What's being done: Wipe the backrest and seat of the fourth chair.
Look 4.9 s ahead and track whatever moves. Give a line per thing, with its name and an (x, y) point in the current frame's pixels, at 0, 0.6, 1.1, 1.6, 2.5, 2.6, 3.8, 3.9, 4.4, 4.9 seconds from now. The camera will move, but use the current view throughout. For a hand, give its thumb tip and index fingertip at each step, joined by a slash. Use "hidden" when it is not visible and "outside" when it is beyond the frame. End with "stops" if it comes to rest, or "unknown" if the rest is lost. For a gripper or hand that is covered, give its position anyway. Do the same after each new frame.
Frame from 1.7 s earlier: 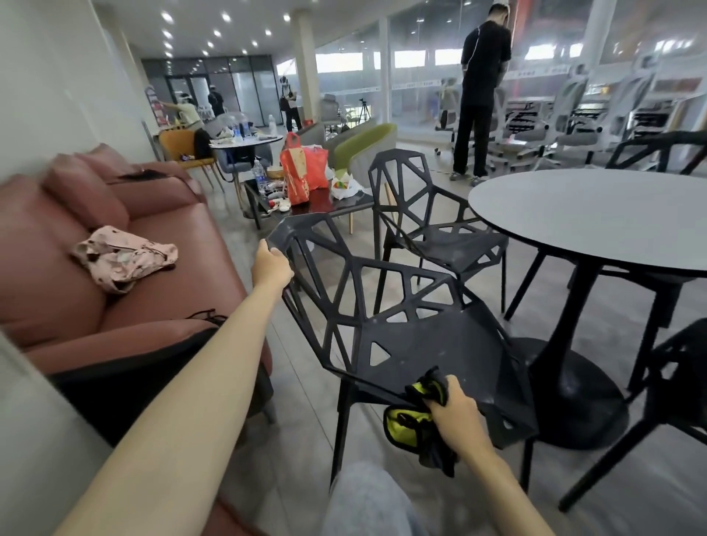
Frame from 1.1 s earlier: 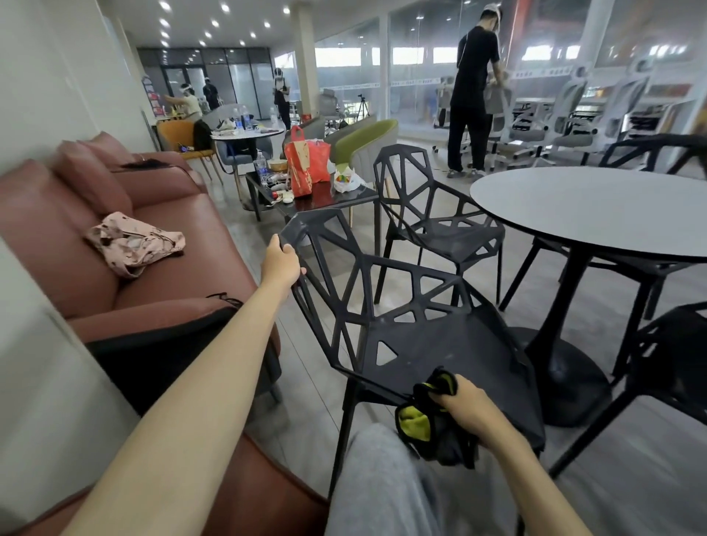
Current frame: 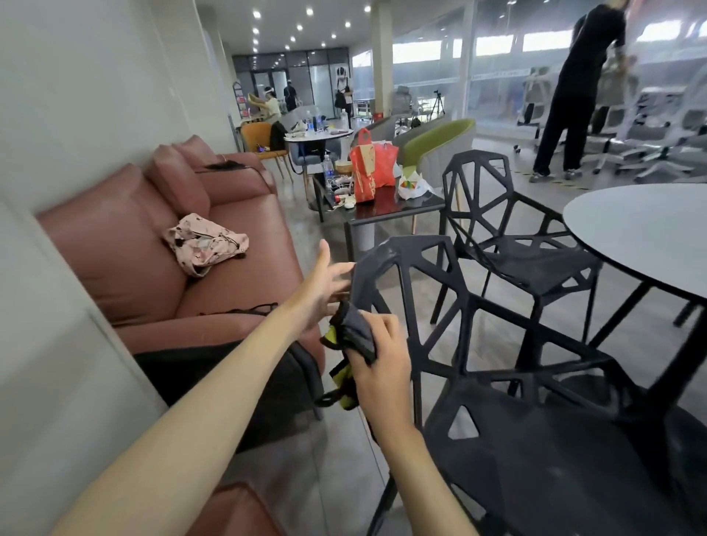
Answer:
black and yellow cleaning cloth: (348, 351) (370, 272) (396, 253) (391, 248) (427, 255) (407, 260) (442, 259) (447, 270) (411, 256) (442, 290)
left hand: (321, 240)/(358, 266) (329, 253)/(361, 270) (343, 222)/(361, 254) (358, 216)/(364, 250) (364, 239)/(366, 262) (365, 237)/(363, 258) (368, 233)/(366, 253) (371, 229)/(372, 249) (370, 258)/(370, 258) (369, 258)/(369, 258)
right hand: (351, 344)/(351, 314) (387, 274)/(378, 246) (407, 245)/(403, 229) (390, 249)/(399, 238) (429, 261)/(434, 254) (413, 266)/(413, 257) (444, 251)/(450, 248) (448, 269)/(454, 264) (406, 266)/(415, 258) (444, 285)/(452, 280)

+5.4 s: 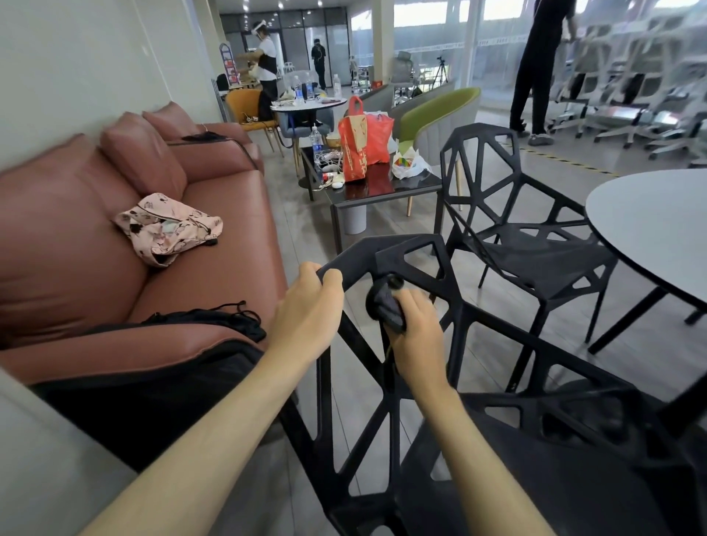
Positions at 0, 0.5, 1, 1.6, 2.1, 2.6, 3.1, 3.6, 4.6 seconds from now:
black and yellow cleaning cloth: (386, 305) (381, 290) (389, 279) (402, 377) (397, 393) (342, 310) (335, 311) (341, 480) (323, 465)
left hand: (329, 274)/(331, 278) (328, 271)/(331, 273) (330, 272)/(333, 275) (319, 263)/(329, 280) (321, 265)/(332, 285) (321, 266)/(334, 285) (314, 263)/(330, 281) (318, 265)/(324, 262) (351, 264)/(334, 254)
right hand: (389, 319)/(389, 303) (382, 300)/(382, 274) (390, 279)/(392, 262) (398, 378)/(402, 366) (399, 398)/(397, 380) (348, 325)/(340, 297) (345, 320)/(339, 299) (357, 494)/(343, 475) (327, 474)/(315, 450)

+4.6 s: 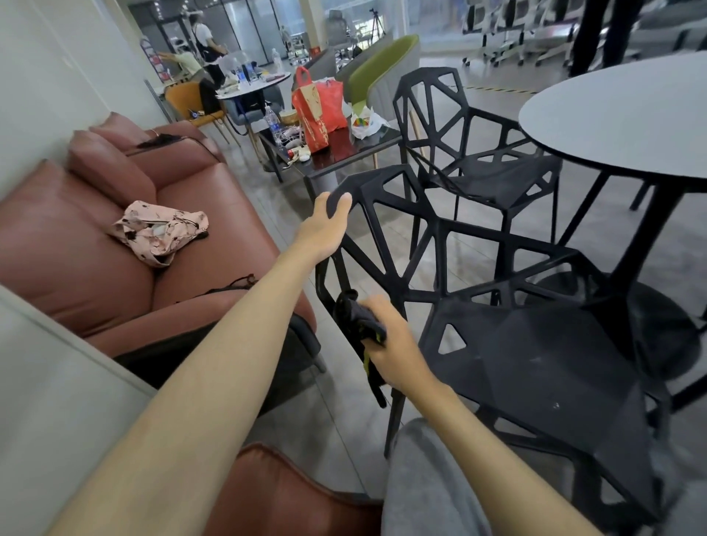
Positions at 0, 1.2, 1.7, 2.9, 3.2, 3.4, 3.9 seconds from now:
black and yellow cleaning cloth: (360, 329) (403, 305) (403, 297) (434, 245) (438, 228) (440, 253) (438, 228)
left hand: (345, 192)/(328, 194) (342, 195)/(326, 192) (350, 184)/(331, 202) (393, 158)/(374, 178) (390, 158)/(373, 177) stops
right hand: (364, 337)/(353, 319) (409, 306)/(407, 293) (410, 300)/(404, 286) (442, 251)/(439, 243) (446, 232)/(443, 226) (451, 261)/(446, 247) (446, 236)/(443, 223)

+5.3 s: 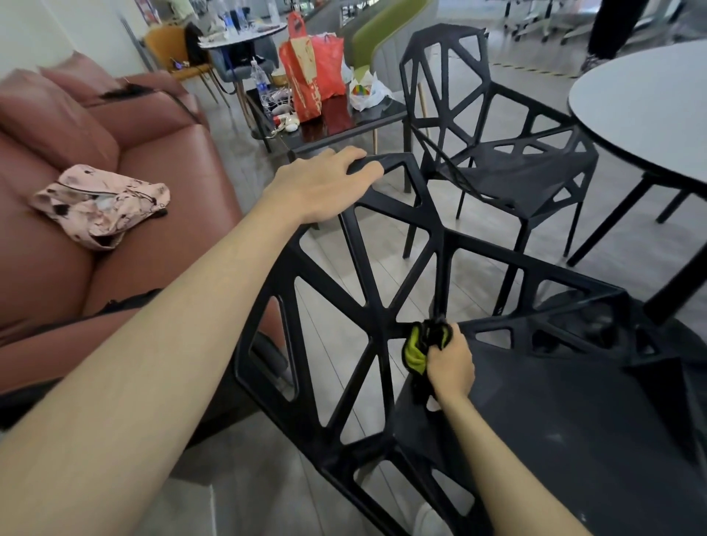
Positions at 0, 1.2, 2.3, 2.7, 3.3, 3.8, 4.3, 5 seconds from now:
black and yellow cleaning cloth: (424, 347) (399, 423) (371, 481) (365, 480) (352, 486) outside outside (421, 461)
left hand: (381, 163)/(369, 153) (323, 208)/(298, 187) (324, 212)/(294, 189) (320, 213)/(294, 189) (316, 218)/(289, 196) (375, 296)/(380, 274) (415, 442)/(410, 424) (407, 446)/(408, 411)
right hand: (439, 349)/(434, 336) (423, 423)/(399, 402) (375, 476)/(348, 460) (389, 482)/(339, 466) (394, 491)/(332, 471) outside outside (429, 470)/(419, 449)

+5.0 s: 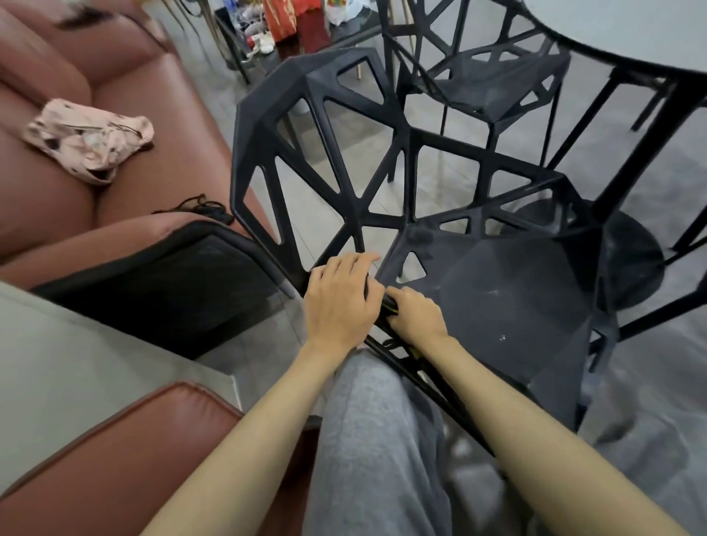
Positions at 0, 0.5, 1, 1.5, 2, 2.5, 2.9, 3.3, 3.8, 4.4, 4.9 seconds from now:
black and yellow cleaning cloth: (388, 309) (458, 383) (393, 320) (445, 365) (428, 353) (537, 469) (429, 361) (480, 421) (408, 379) (524, 426) (467, 364)
left hand: (368, 278)/(371, 259) (368, 279)/(370, 262) (369, 273)/(369, 264) (386, 275)/(388, 281) (404, 278)/(389, 286) (400, 279)/(387, 286) (401, 279)/(387, 287) (399, 276)/(388, 288) (386, 278)/(385, 294) (424, 294)/(421, 291) (430, 301)/(419, 306)
right hand: (394, 314)/(387, 302) (465, 374)/(440, 360) (398, 305)/(382, 292) (450, 356)/(427, 340) (446, 362)/(435, 350) (514, 446)/(503, 439) (448, 370)/(443, 350) (472, 414)/(467, 396) (418, 396)/(422, 371) (538, 431)/(524, 402) (482, 364)/(476, 354)

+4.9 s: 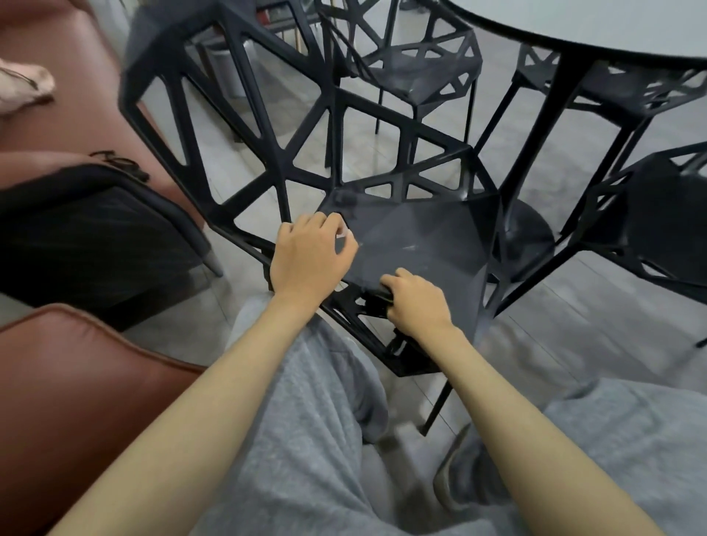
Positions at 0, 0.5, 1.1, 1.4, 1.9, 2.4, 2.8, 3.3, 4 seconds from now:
black and yellow cleaning cloth: (381, 304) (457, 357) (454, 348) (447, 337) (444, 343) (451, 249) (424, 298) (449, 207) (441, 207)
left hand: (343, 233)/(334, 241) (339, 228)/(332, 241) (355, 233)/(340, 249) (360, 237)/(344, 251) (352, 238)/(342, 249) (345, 238)/(339, 246) (344, 240)/(344, 244) (371, 229)/(380, 204) (338, 230)/(340, 231)
right hand: (394, 302)/(389, 294) (459, 352)/(452, 336) (468, 360)/(462, 332) (462, 347)/(447, 323) (455, 357)/(440, 328) (461, 248)/(455, 231) (447, 304)/(432, 285) (460, 216)/(457, 191) (453, 210)/(446, 187)

